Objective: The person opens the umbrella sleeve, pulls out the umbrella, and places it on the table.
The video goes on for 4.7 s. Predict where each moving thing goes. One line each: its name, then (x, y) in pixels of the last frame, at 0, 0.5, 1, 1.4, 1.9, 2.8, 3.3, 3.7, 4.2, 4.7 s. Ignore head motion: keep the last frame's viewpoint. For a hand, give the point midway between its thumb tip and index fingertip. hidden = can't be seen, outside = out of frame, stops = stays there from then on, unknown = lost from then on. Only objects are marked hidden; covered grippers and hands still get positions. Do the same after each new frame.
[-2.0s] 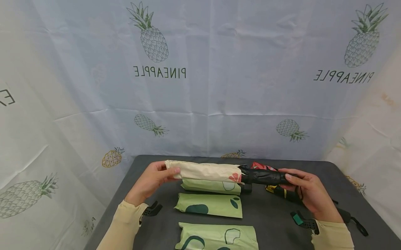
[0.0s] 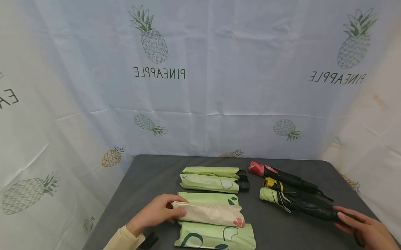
pale green patterned umbrella sleeve: (210, 183) (210, 183) (210, 183) (209, 182) (208, 181) (207, 177) (207, 167) stops
black folded umbrella with green striped tip: (244, 186) (244, 186) (244, 186) (244, 186) (242, 184) (243, 180) (246, 169) stops
left hand: (186, 209) (187, 203) (180, 182) (185, 186) (184, 184) (181, 184) (182, 173) (182, 170) stops

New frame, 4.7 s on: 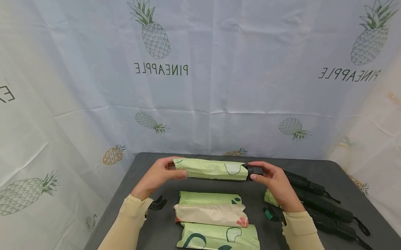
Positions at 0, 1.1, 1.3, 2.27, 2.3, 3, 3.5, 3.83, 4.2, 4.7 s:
black folded umbrella with green striped tip: (254, 172) (258, 173) (259, 174) (260, 174) stops
right hand: (250, 170) (257, 170) (257, 170) (264, 169) (264, 169) (271, 169) (272, 169) (273, 170) (275, 170) (278, 170)

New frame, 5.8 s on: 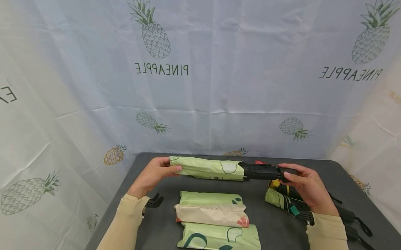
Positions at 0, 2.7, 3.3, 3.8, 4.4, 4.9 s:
pale green patterned umbrella sleeve: (207, 169) (206, 186) stops
black folded umbrella with green striped tip: (264, 172) (298, 223) (267, 209) stops
green avocado-print umbrella sleeve: hidden (215, 172) (215, 172) (215, 172) (216, 172) (210, 159)
black folded umbrella: hidden (246, 175) (246, 175) (246, 175) (245, 172) (245, 161)
left hand: (180, 169) (187, 185) (180, 171) (188, 171) (191, 174) (188, 159)
right hand: (284, 170) (334, 240) (328, 233) (255, 175) (244, 177) (242, 165)

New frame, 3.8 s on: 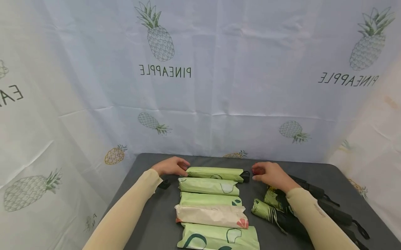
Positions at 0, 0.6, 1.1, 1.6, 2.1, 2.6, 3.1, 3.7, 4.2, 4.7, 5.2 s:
green avocado-print umbrella sleeve: (215, 174) (216, 173) (211, 160) (212, 173) (215, 180) (217, 179) (214, 177) (216, 177) (215, 176) (212, 174) (209, 172)
black folded umbrella: (246, 176) (245, 174) (245, 163) (252, 174) (256, 180) stops
left hand: (188, 172) (191, 175) (189, 160) (186, 175) (191, 178) (191, 178) (188, 176) (189, 177) (187, 176) (184, 173) (181, 171)
right hand: (255, 177) (243, 179) (242, 167) (248, 176) (250, 181) (252, 184) (253, 182) (254, 182) (259, 180) (262, 179) (266, 178)

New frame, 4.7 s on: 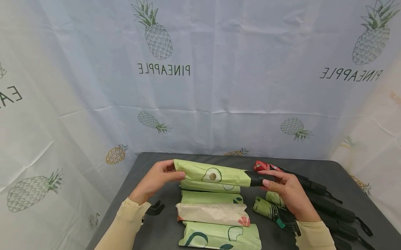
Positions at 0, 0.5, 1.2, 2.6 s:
right hand: (263, 177) (267, 177) (271, 175) unknown

